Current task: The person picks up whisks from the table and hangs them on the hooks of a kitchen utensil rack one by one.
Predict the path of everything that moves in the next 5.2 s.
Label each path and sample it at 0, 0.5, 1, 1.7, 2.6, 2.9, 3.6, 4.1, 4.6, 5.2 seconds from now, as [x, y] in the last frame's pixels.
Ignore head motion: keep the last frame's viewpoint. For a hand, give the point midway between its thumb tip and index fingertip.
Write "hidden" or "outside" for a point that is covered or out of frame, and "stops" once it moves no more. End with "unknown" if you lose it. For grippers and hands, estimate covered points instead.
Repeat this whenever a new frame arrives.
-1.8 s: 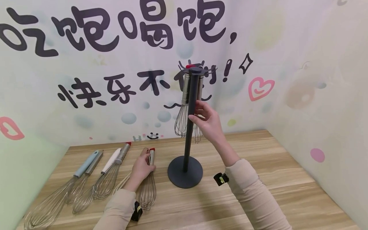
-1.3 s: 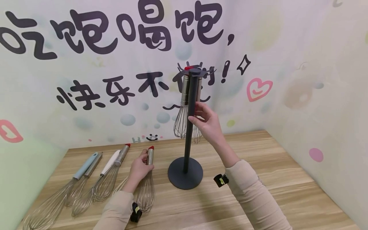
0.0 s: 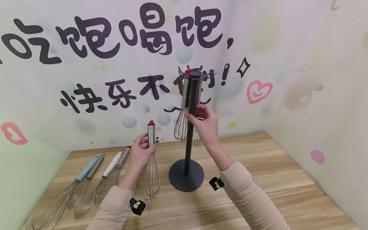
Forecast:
steel whisk with red cap: [151, 157] [148, 138] [148, 124] [150, 117] [158, 112] [161, 111] [162, 108] [156, 103] [160, 104] [171, 112]
left hand: [151, 139] [148, 120] [147, 105] [151, 99] [161, 95] [164, 95] [166, 91] [162, 89] [166, 93] [173, 100]

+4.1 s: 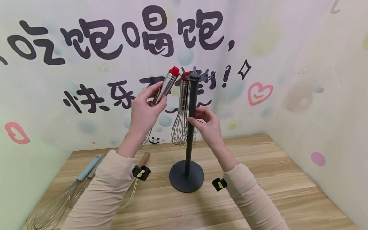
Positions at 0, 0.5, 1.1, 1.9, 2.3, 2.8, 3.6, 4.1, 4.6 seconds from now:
steel whisk with red cap: [158, 104] [162, 105] [170, 113] stops
left hand: [164, 90] [168, 94] [174, 101] [176, 107] [175, 108] [166, 111] [151, 127] [145, 136] [142, 145]

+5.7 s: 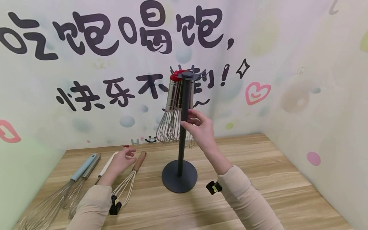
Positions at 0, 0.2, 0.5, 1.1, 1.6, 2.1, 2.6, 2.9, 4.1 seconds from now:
wooden-handled whisk: [133, 174] [133, 174] [133, 174] [133, 174] [133, 173] [132, 173] [132, 171] [131, 167] [133, 144]
left hand: [136, 154] [136, 156] [135, 159] [138, 164] [138, 164] [136, 165] [135, 161] [135, 155] [135, 127]

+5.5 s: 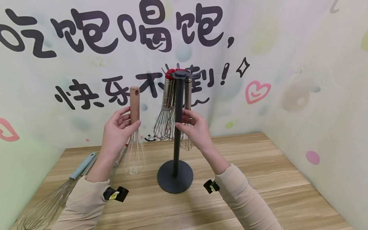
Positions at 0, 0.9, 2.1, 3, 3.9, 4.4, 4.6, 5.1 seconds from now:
wooden-handled whisk: [135, 129] [136, 120] [143, 111] [145, 108] [149, 108] stops
left hand: [135, 113] [137, 104] [146, 95] [148, 92] [153, 93] [155, 95] stops

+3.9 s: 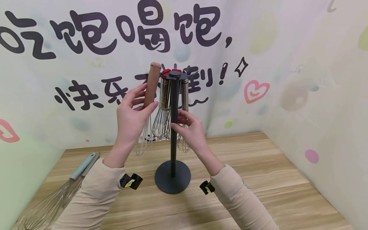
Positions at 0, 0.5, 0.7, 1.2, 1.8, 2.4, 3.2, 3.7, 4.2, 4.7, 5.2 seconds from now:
left hand: [152, 93] [154, 95] [154, 96] [154, 96] [153, 96] [153, 96] [152, 96] [151, 97] [145, 97] [124, 96] [107, 104]

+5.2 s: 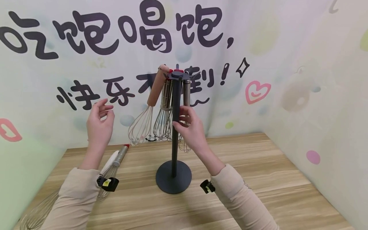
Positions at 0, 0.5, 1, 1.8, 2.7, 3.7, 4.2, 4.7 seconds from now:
left hand: [109, 104] [108, 119] [109, 131] [117, 146] [117, 155] [117, 158] [118, 159] [121, 161]
right hand: [175, 115] [175, 115] [175, 115] [174, 115] [168, 115] stops

